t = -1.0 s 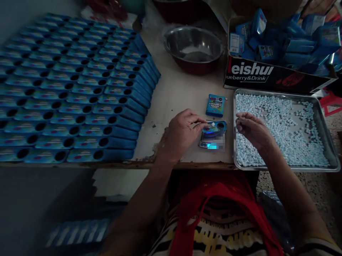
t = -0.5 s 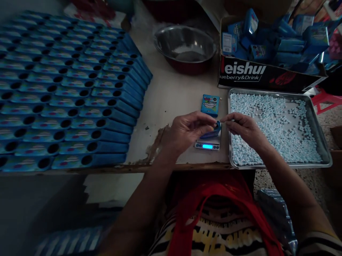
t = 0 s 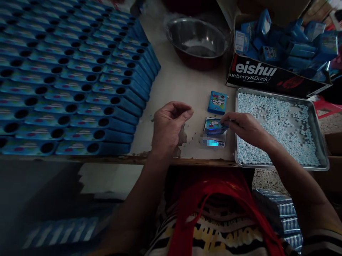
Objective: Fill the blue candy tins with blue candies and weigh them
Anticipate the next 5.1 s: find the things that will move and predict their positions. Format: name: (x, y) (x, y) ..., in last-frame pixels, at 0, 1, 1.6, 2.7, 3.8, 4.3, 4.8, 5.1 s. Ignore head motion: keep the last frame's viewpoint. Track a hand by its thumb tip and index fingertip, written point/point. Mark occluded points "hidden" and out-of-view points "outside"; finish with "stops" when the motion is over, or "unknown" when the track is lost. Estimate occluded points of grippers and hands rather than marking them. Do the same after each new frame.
blue candy tin: (215, 125) (215, 125) (220, 126) (168, 51) (158, 50) stops
blue candy tin: (217, 102) (217, 102) (217, 102) (217, 102) (240, 100) (259, 118) (252, 116) (217, 120)
left hand: (197, 109)/(189, 109) (205, 118)/(198, 115) (222, 138)/(223, 116) (191, 59)/(183, 53) (237, 105)/(242, 93) (254, 124)/(264, 111) (250, 121)/(257, 108) (220, 123)/(220, 112)
right hand: (225, 122)/(219, 124) (225, 120)/(224, 119) (243, 151)/(244, 130) (249, 133)/(249, 127) (252, 117)/(252, 124) (307, 95)/(290, 109) (290, 104)/(281, 115) (276, 112)/(277, 112)

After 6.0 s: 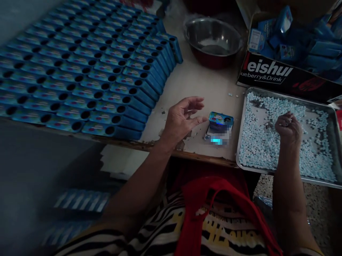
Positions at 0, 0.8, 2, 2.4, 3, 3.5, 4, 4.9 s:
blue candy tin: (221, 122) (220, 122) (220, 121) (220, 121) (220, 121) (220, 121) (258, 117) (242, 112)
left hand: (208, 118)/(203, 100) (218, 131)/(213, 112) (197, 125)/(192, 111) (199, 121)/(194, 107) (189, 122)/(184, 108) (212, 127)/(208, 108) (252, 123)/(264, 126) (236, 115)/(248, 114)
right hand: (289, 113)/(292, 113) (292, 106)/(294, 110) (285, 83)/(276, 98) (266, 116)/(267, 117) (231, 106)/(233, 111) (256, 108)/(256, 109) (264, 117)/(257, 119) (253, 118)/(253, 120)

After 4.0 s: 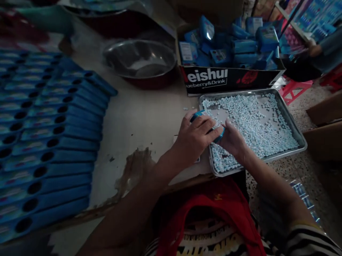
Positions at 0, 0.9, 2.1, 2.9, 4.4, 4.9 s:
blue candy tin: (209, 125) (193, 126) (176, 142) (176, 142) (71, 55) hidden
left hand: (210, 131)/(222, 129) (193, 129)/(203, 124) (148, 157)/(139, 143) (163, 155)/(151, 139) (83, 56)/(79, 52) (90, 49)/(77, 43)
right hand: (223, 118)/(216, 123) (212, 124)/(213, 126) (184, 129)/(190, 127) (186, 129)/(186, 126) (224, 113)/(226, 116) (224, 119)/(224, 124)

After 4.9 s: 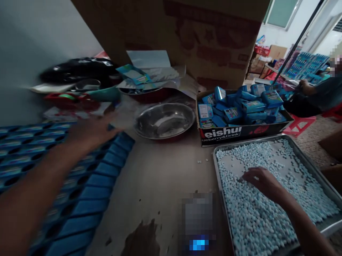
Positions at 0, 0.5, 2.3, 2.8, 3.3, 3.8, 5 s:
blue candy tin: hidden hidden (188, 208) (220, 196) (215, 178) (238, 187) (260, 155)
blue candy tin: hidden hidden (208, 212) (204, 204) (204, 187) (244, 202) (261, 166)
left hand: (131, 122)/(124, 119) (218, 125)/(226, 125) (179, 220)/(190, 197) (216, 232)/(209, 190) (213, 186)/(208, 181) (256, 212)/(234, 193) (269, 177)/(252, 157)
right hand: (244, 176)/(243, 181) (236, 119)/(224, 111) (211, 205)/(204, 189) (216, 184)/(210, 176) (246, 155)/(244, 148) (289, 172)/(283, 159) (279, 162)/(279, 160)

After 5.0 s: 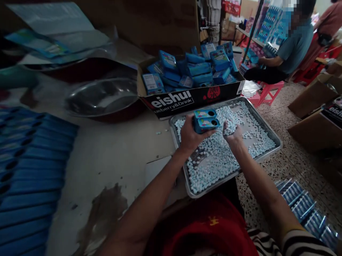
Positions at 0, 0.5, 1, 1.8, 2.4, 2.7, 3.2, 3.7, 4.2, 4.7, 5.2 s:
blue candy tin: (205, 114) (204, 125) (200, 126) (190, 130) (195, 130) (195, 132) (192, 131) (185, 129) (186, 133) (196, 136) (190, 134)
blue candy tin: (207, 124) (203, 133) (200, 134) (192, 141) (193, 137) (194, 140) (191, 138) (188, 139) (188, 144) (197, 145) (191, 144)
left hand: (215, 132)/(199, 117) (210, 139)/(198, 126) (206, 143)/(195, 126) (195, 146)/(183, 129) (199, 143)/(187, 131) (200, 146)/(189, 135) (199, 141)/(186, 129) (193, 144)/(179, 131) (192, 149)/(178, 134) (201, 152)/(189, 138) (197, 153)/(186, 139)
right hand: (232, 120)/(230, 118) (224, 108)/(220, 114) (218, 98)/(208, 110) (202, 136)/(203, 120) (213, 108)/(213, 114) (202, 105)/(203, 112) (202, 105)/(187, 120) (204, 144)/(203, 125) (201, 140)/(204, 138) (200, 101)/(203, 115) (211, 99)/(212, 113)

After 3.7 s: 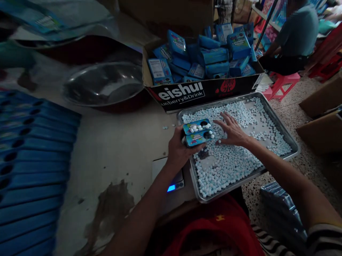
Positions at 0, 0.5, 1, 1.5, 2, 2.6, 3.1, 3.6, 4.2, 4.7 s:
blue candy tin: (197, 127) (198, 130) (209, 134) (203, 132) (205, 134) (199, 133) (202, 142) (204, 141) (205, 140) (202, 142)
blue candy tin: (199, 138) (200, 143) (210, 146) (203, 143) (207, 145) (203, 142) (203, 155) stops
left hand: (205, 144)/(190, 128) (204, 150)/(189, 132) (213, 153)/(201, 137) (210, 154)/(197, 138) (210, 151)/(197, 135) (209, 149)/(194, 135) (202, 161)/(196, 139) unknown
right hand: (214, 142)/(213, 121) (211, 138)/(214, 136) (222, 98)/(223, 114) (230, 95)/(229, 111) (229, 90)/(226, 109) (216, 112)/(212, 128) (222, 172)/(218, 152) (219, 136)/(224, 142) (227, 105)/(220, 124) (237, 103)/(230, 118)

